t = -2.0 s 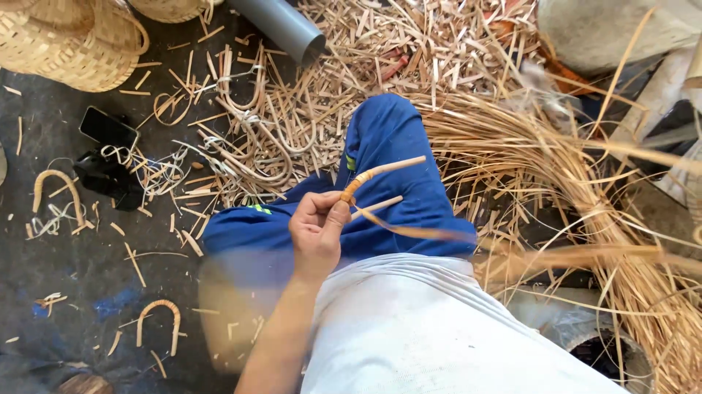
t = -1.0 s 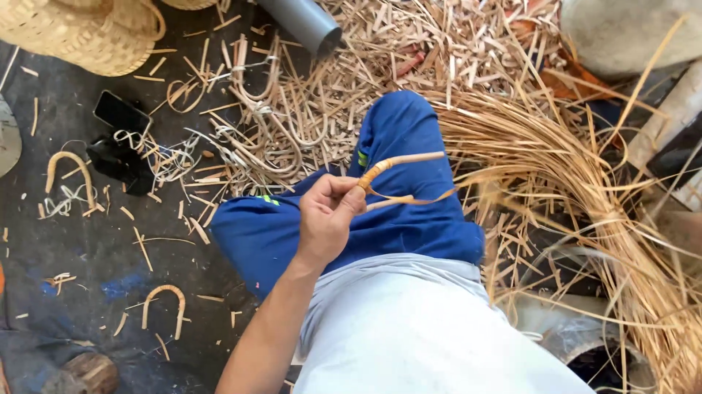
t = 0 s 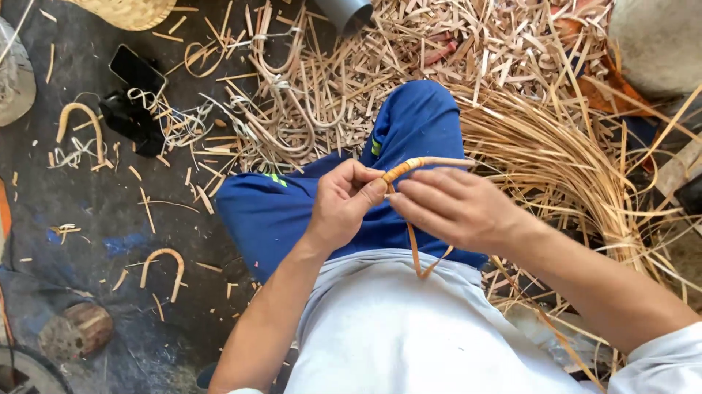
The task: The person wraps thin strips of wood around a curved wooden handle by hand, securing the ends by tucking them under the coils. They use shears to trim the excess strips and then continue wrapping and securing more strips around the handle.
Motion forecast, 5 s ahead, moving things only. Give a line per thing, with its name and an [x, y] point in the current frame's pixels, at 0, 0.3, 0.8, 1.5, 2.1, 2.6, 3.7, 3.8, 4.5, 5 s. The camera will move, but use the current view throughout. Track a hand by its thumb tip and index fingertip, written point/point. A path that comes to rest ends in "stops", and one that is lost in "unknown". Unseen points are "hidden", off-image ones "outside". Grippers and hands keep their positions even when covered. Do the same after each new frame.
U-shaped wooden handle: [393, 174] [397, 179] [411, 180] [428, 207] [431, 194] [402, 167] [418, 192] [411, 201] [433, 203] [424, 191]
thin wooden wrapping strip: [417, 260] [429, 268] [440, 266] [453, 210] [485, 208] [446, 193] [474, 126] [455, 130] [509, 191] [536, 154]
left hand: [381, 185]/[381, 181] [386, 184]/[386, 182] [401, 182]/[406, 176] [420, 214]/[410, 207] [411, 199]/[413, 190] [389, 171]/[398, 165] [414, 194]/[421, 187] [422, 204]/[424, 200] [418, 211]/[416, 192] [409, 201]/[410, 192]
right hand: [417, 214]/[397, 196] [404, 219]/[395, 206] [408, 217]/[405, 207] [417, 186]/[422, 186] [434, 179]/[436, 185] [492, 191]/[487, 183] [426, 218]/[415, 203] [424, 211]/[421, 196] [409, 188]/[420, 192] [509, 165]/[511, 173]

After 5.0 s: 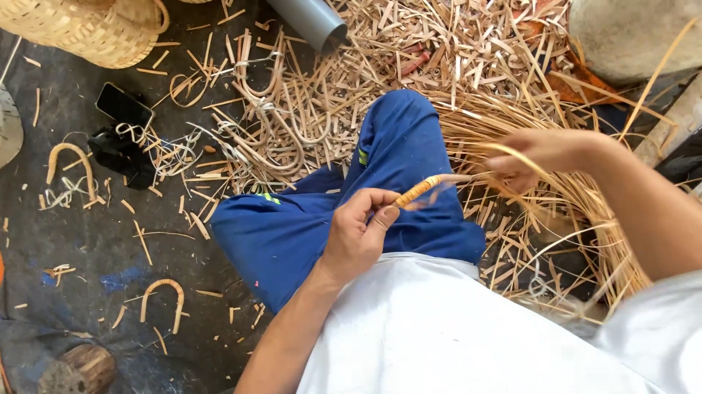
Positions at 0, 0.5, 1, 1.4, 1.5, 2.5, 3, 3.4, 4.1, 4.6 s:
U-shaped wooden handle: [408, 197] [399, 186] [412, 212] [414, 220] [387, 216] [402, 208] [394, 193] [350, 186] [357, 194] [339, 157]
thin wooden wrapping strip: [510, 153] [474, 292] [532, 364] [502, 350] [485, 330] [419, 224] [406, 216] [356, 207] [431, 108] [359, 184]
left hand: [395, 208]/[395, 200] [385, 203]/[389, 194] [409, 271]/[421, 259] [393, 247]/[394, 243] [379, 234]/[375, 225] [405, 223]/[395, 213] [391, 211]/[384, 202] [322, 197]/[328, 191] [351, 205]/[348, 202] [322, 177]/[321, 172]
right hand: [487, 165]/[491, 172] [415, 225]/[414, 200] [434, 282]/[442, 280] [415, 261]/[409, 240] [401, 245]/[393, 224] [435, 232]/[435, 240] [421, 224]/[423, 236] [378, 217]/[378, 229] [393, 214]/[382, 205] [383, 195]/[381, 187]

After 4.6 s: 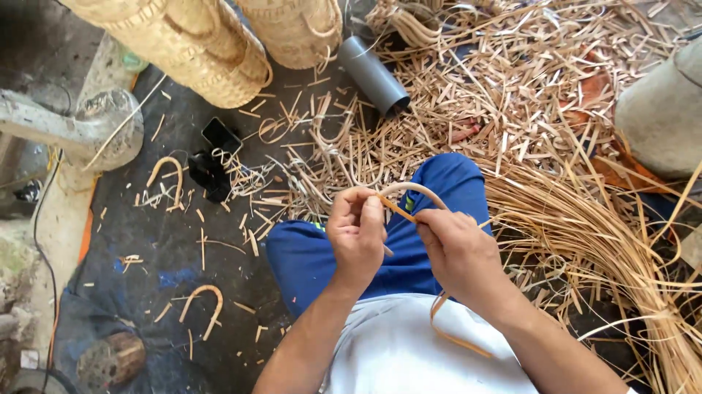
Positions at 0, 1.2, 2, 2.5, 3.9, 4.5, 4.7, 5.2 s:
U-shaped wooden handle: [393, 188] [425, 242] [409, 210] [400, 215] [400, 221] [401, 218] [390, 214] [414, 254]
thin wooden wrapping strip: [404, 213] [420, 217] [415, 232] [411, 238] [411, 237] [403, 249] [403, 246] [428, 218]
left hand: [375, 200]/[375, 197] [409, 238]/[410, 240] [390, 218]/[397, 211] [382, 219]/[387, 215] [382, 230]/[385, 224] [387, 226]/[390, 219] [374, 221]/[378, 217] [401, 251]/[403, 248]
right hand: [421, 228]/[421, 220] [427, 196]/[433, 192] [429, 255]/[428, 246] [427, 255]/[429, 251] [428, 248]/[426, 250] [427, 291]/[418, 276] [428, 279]/[427, 270] [446, 197]/[436, 195]

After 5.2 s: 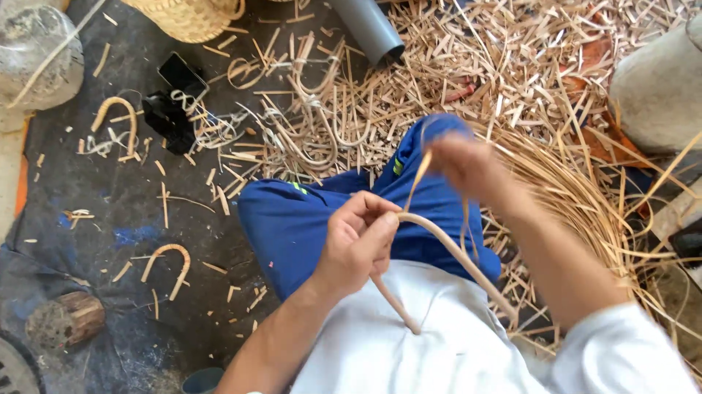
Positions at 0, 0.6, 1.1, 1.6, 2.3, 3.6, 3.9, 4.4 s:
U-shaped wooden handle: [406, 217] [390, 170] [422, 206] [410, 221] [398, 201] [365, 214] [360, 218] [344, 218]
thin wooden wrapping strip: [419, 175] [413, 222] [487, 298] [501, 315] [485, 296] [416, 178] [444, 215] [393, 190]
left hand: [391, 214]/[394, 210] [381, 184]/[382, 171] [413, 219]/[420, 206] [410, 230]/[407, 215] [387, 216]/[386, 198] [350, 218]/[356, 211] [349, 222]/[350, 216] [331, 224]/[338, 215]
right hand: [436, 151]/[425, 148] [446, 275]/[430, 240] [433, 225]/[425, 222] [432, 234]/[418, 225] [410, 219]/[399, 225] [387, 232]/[400, 242] [361, 190]/[363, 183] [379, 256]/[374, 250]

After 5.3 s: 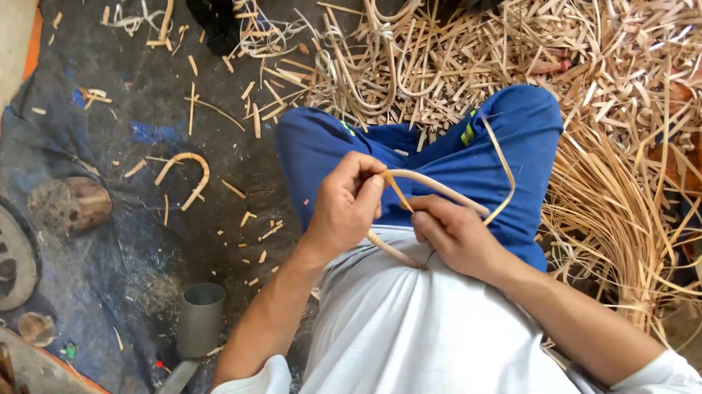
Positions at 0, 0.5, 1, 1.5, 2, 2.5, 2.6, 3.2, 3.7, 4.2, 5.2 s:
U-shaped wooden handle: [395, 173] [395, 177] [395, 178] [390, 178] [401, 190] [396, 192] [394, 189] [374, 263] [384, 155] [379, 51] [438, 152]
thin wooden wrapping strip: [508, 181] [555, 69] [515, 136] [530, 165] [507, 161] [496, 162] [488, 174] [518, 112] [542, 156] [503, 124] [435, 172]
left hand: [382, 178]/[386, 176] [377, 177]/[378, 173] [382, 180]/[386, 176] [372, 180]/[376, 172] [387, 191]/[391, 184] [381, 191]/[380, 185] [379, 189]/[380, 183] [380, 195]/[379, 192] [368, 161]/[372, 154] [355, 73]/[361, 67] [421, 157]/[428, 151]
right hand: [417, 221]/[404, 212] [415, 182]/[409, 166] [402, 182]/[400, 179] [410, 249]/[409, 239] [401, 200]/[406, 207] [422, 258]/[417, 245] [409, 267]/[411, 258] [429, 198]/[421, 185] [422, 194]/[423, 179] [621, 132]/[659, 126] [457, 205]/[439, 192]

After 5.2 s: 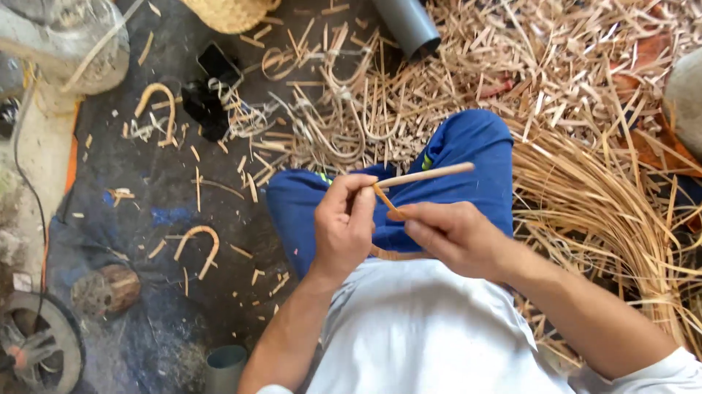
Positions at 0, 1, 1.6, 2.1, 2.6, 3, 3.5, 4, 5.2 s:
U-shaped wooden handle: [384, 184] [418, 208] [399, 197] [397, 269] [399, 270] [393, 272] [438, 244] [427, 212] [369, 186]
thin wooden wrapping strip: [386, 201] [424, 225] [411, 217] [420, 219] [423, 228] [486, 255] [449, 233] [433, 223] [447, 221]
left hand: [370, 191]/[375, 185] [409, 213]/[404, 205] [387, 201]/[391, 196] [391, 214]/[394, 210] [396, 219]/[401, 215] [403, 221]/[403, 218] [425, 244]/[427, 238] [413, 222]/[413, 213] [360, 197]/[363, 186]
right hand: [412, 227]/[397, 218] [441, 251]/[439, 242] [435, 244]/[432, 236] [444, 233]/[431, 229] [441, 234]/[436, 246] [427, 214]/[426, 205] [455, 237]/[455, 229] [442, 229]/[451, 227] [516, 216]/[513, 224]

